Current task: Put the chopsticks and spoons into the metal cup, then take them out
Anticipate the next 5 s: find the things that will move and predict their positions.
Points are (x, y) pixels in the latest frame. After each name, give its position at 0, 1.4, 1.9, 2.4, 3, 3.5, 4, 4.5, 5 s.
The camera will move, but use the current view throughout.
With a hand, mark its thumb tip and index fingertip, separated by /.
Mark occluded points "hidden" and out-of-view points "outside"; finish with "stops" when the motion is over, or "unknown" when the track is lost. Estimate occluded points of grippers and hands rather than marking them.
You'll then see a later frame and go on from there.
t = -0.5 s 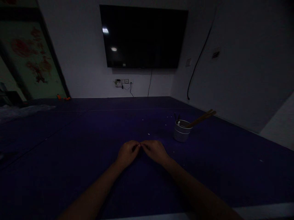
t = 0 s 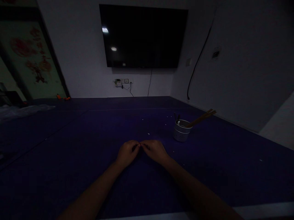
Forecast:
metal cup: (182, 131) hidden (183, 130) (182, 128) (141, 138) (140, 139) (139, 140) (138, 140) (138, 144)
bundle of wooden chopsticks: (198, 120) hidden (199, 120) (197, 118) (151, 124) (148, 125) (147, 126) stops
left hand: (139, 146)/(142, 148) (140, 145)/(141, 147) (140, 146)/(141, 147) (139, 145)/(141, 146) (145, 150)/(137, 131) (145, 150)/(138, 132) (144, 150)/(137, 133) (146, 153)/(136, 131) unknown

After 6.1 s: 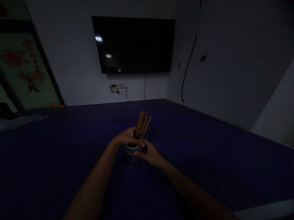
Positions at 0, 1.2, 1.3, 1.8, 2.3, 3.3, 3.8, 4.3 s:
bundle of wooden chopsticks: (142, 130) (143, 130) (143, 130) (141, 128) (136, 125) (126, 121) (101, 137) (82, 149)

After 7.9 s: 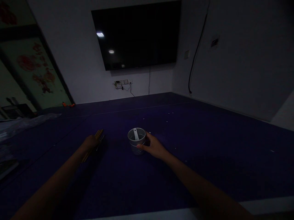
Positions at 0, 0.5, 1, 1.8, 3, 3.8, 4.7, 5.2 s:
metal cup: (137, 141) (137, 141) (137, 141) (137, 142) (137, 141) (136, 141) (119, 118) (115, 125)
white ceramic spoon: (136, 134) (136, 134) (136, 134) (135, 136) (106, 146) (104, 147) (111, 140) (111, 140)
bunch of metal spoons: (99, 144) hidden hidden (95, 148) stops

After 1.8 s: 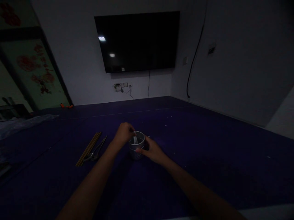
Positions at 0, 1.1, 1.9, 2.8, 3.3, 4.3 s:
metal cup: (136, 146) (136, 145) (136, 145) (119, 121) (115, 128) (111, 129)
white ceramic spoon: (135, 139) (104, 150) (103, 150) (110, 144) stops
left hand: (136, 134)/(136, 134) (110, 137)/(109, 137) (115, 137)/(114, 133) (122, 120)/(117, 113) (119, 124)/(115, 121) (143, 141)/(143, 139)
right hand: (137, 151)/(137, 135) (137, 152)/(137, 136) (136, 152)/(138, 135) (137, 150)/(140, 131) (137, 150)/(139, 132) (146, 139)/(144, 139)

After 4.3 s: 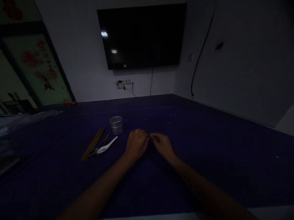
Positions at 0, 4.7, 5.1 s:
bundle of wooden chopsticks: (93, 144) (92, 141) (86, 137)
left hand: (148, 138)/(148, 136) (99, 143)/(94, 142) (90, 139)/(87, 135)
right hand: (151, 136)/(148, 136) (148, 139)/(148, 142) (149, 139)/(149, 144)

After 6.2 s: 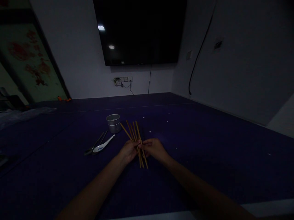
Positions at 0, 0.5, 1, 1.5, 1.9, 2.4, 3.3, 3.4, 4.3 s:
bundle of wooden chopsticks: (137, 143) (138, 146) (137, 147) (139, 148) stops
left hand: (142, 141)/(141, 141) (143, 141)/(142, 143) (138, 144)/(140, 139) (138, 144)/(141, 141) (136, 144)/(139, 142) stops
right hand: (137, 145)/(140, 146) (140, 147)/(142, 148) (140, 149)/(140, 149) (142, 148)/(140, 147) (142, 149)/(140, 148) (143, 148)/(142, 148) (144, 148)/(139, 147) (144, 148)/(139, 148) (142, 150)/(139, 148)

